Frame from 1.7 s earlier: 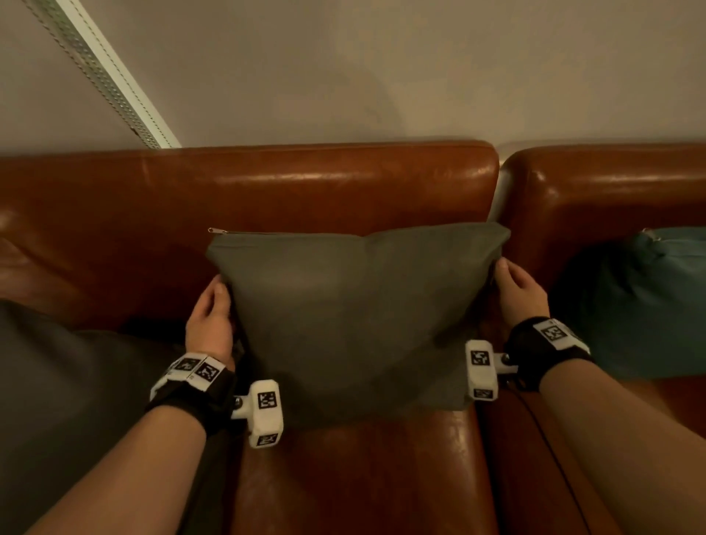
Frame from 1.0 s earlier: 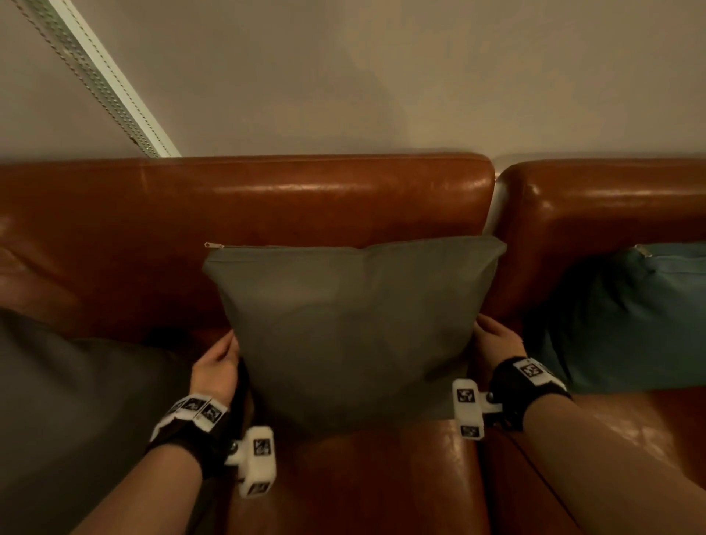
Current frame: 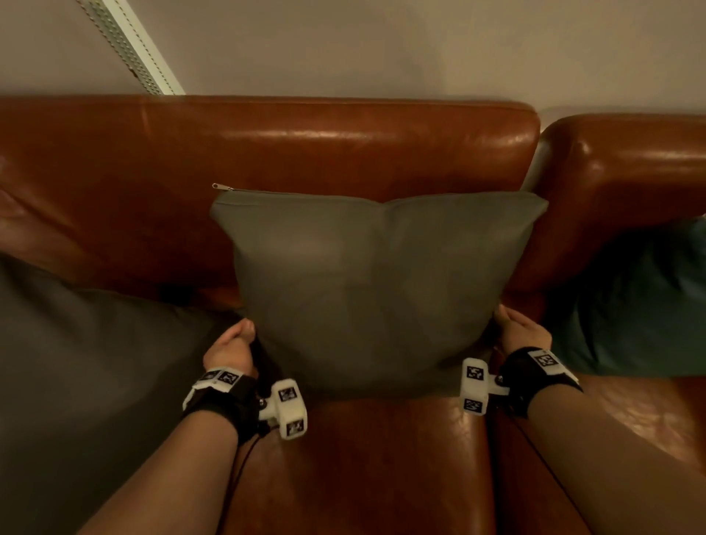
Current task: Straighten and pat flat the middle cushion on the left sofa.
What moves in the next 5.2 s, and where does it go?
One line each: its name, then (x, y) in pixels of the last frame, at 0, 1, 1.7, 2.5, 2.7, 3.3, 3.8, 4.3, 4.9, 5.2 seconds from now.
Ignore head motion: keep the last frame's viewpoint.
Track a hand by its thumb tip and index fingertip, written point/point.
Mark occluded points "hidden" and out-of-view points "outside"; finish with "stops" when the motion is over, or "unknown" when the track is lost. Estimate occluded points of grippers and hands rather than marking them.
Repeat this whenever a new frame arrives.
left hand: (256, 327)/(254, 318) (251, 351)/(261, 337) (262, 370)/(258, 363) (255, 379)/(253, 373) (254, 382)/(254, 383) (265, 378)/(273, 383) (263, 380)/(262, 381) (269, 381)/(271, 385) (242, 308)/(248, 325) (255, 290)/(241, 294)
right hand: (490, 309)/(490, 307) (488, 357)/(477, 352) (489, 362)/(485, 357) (495, 373)/(491, 375) (493, 375)/(483, 373) (489, 372)/(484, 372) (478, 379)/(476, 370) (489, 373)/(486, 369) (539, 261)/(514, 261) (488, 265)/(513, 240)

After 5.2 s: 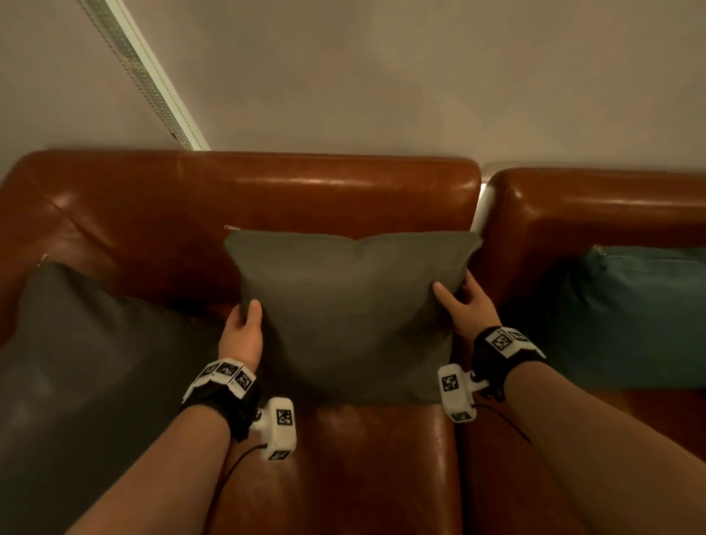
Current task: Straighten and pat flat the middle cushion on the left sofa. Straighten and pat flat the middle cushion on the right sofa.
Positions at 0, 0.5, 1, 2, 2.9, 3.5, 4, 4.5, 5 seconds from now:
teal cushion: (634, 318) (634, 318) outside (650, 328) (658, 327) (653, 327) (650, 327) (655, 326) (642, 324)
left hand: (252, 299)/(241, 304) (394, 416)/(393, 439) (649, 311)/(585, 272) (641, 296)/(631, 258) (636, 246)/(617, 247) (572, 249)/(559, 251) (545, 244)/(534, 244) (555, 244)/(536, 232) (596, 297)/(588, 259)
right hand: (433, 283)/(459, 264) (553, 378)/(548, 385) outside (666, 285)/(657, 252) (666, 255)/(659, 250) outside outside outside (705, 286)/outside

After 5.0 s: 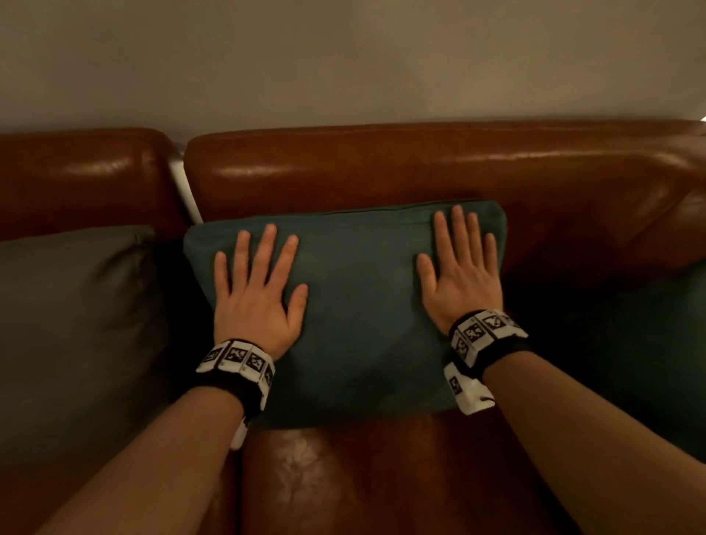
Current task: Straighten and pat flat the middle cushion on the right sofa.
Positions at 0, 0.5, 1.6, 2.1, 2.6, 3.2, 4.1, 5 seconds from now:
teal cushion: (355, 314) (345, 314) (350, 304) (344, 320) (355, 305) (349, 316) (349, 309) (367, 290)
left hand: (302, 289)/(290, 241) (322, 334)/(316, 289) (303, 415)/(272, 376) (284, 391)/(245, 376) (238, 399)/(230, 391) (189, 274)/(199, 251) (208, 275)/(199, 271) (512, 218)/(494, 202)
right hand: (420, 258)/(439, 217) (357, 324)/(360, 283) (352, 412)/(332, 387) (285, 309)/(293, 247) (293, 294)/(306, 235) (211, 241)/(229, 218) (360, 235)/(360, 208) (497, 307)/(480, 296)

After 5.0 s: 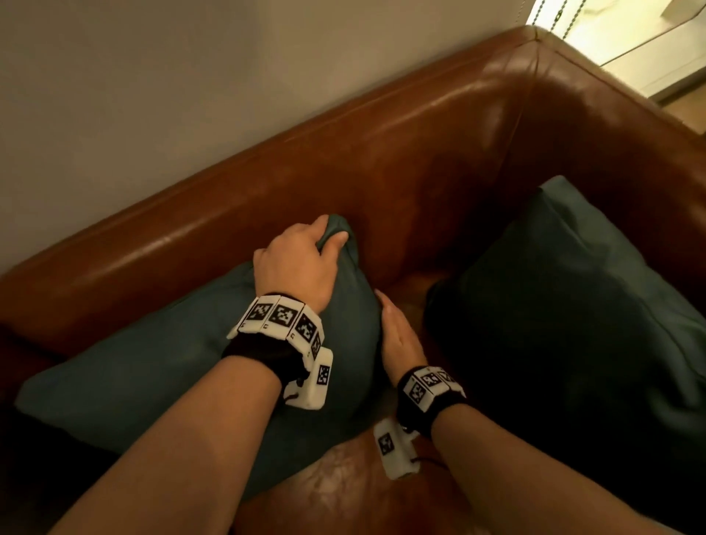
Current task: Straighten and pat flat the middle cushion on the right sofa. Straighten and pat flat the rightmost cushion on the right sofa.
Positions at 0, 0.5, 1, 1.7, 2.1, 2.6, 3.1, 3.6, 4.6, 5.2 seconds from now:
teal cushion: (237, 359) (237, 376) (253, 383) (237, 400) (238, 396) (242, 387) (241, 381) (246, 373) (246, 367) (358, 332)
left hand: (341, 229)/(328, 213) (293, 253)/(275, 223) (84, 369)/(73, 351) (52, 423)/(73, 407) (57, 423)/(61, 414) (83, 433)/(91, 423) (122, 443)/(125, 429) (177, 469)/(180, 454) (177, 476)/(173, 466) (314, 517)/outside
right hand: (388, 305)/(376, 294) (396, 291)/(405, 272) (333, 243)/(349, 214) (350, 255)/(351, 253) (361, 246)/(365, 243) (363, 267)/(370, 263) (365, 302)/(370, 295) (382, 329)/(381, 322) (402, 336)/(410, 339) (502, 461)/(494, 452)

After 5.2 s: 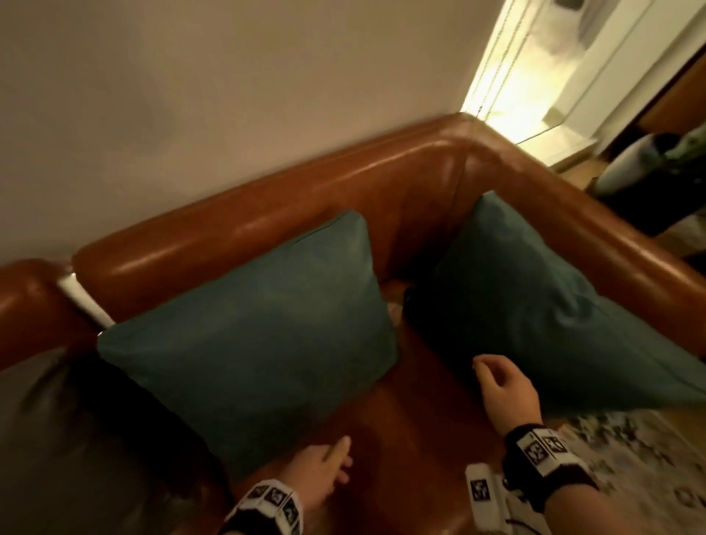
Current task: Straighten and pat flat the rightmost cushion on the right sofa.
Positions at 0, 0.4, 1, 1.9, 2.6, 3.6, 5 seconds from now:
teal cushion: (541, 320) (554, 309) (541, 310) (542, 277) (551, 297) (530, 303) (535, 313)
left hand: (345, 435)/(350, 468) (603, 291)/(604, 266) (485, 208)/(477, 210) (622, 264)/(603, 249) (542, 205)/(521, 189) (483, 188)/(464, 194) (546, 292)/(563, 268)
right hand: (477, 363)/(471, 359) (596, 305)/(604, 282) (680, 362)/(678, 359) outside/(677, 301) (564, 315)/(576, 277) (669, 320)/(670, 320) (563, 298)/(579, 275)

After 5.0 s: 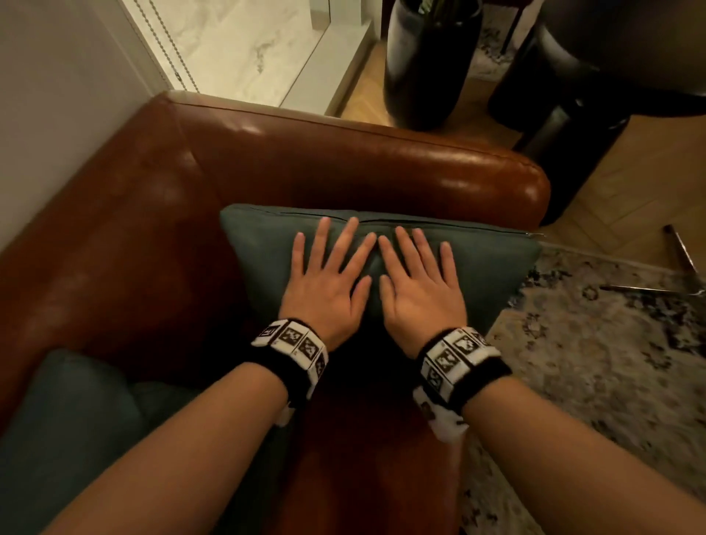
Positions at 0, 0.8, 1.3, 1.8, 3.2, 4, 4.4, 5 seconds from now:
teal cushion: (373, 298) (371, 305) (371, 301) (360, 304) (379, 305) (374, 300) stops
left hand: (363, 278)/(365, 234) (296, 248)/(274, 206) (310, 280)/(280, 239) (323, 320)/(285, 304) (356, 216)/(358, 212) (252, 197)/(245, 202) (242, 229)/(253, 218) (225, 221)/(230, 218)
right hand: (381, 276)/(383, 234) (473, 267)/(499, 227) (437, 298)/(446, 249) (370, 286)/(362, 242) (426, 221)/(426, 219) (512, 234)/(515, 243) (530, 264)/(515, 261) (536, 263)/(530, 265)

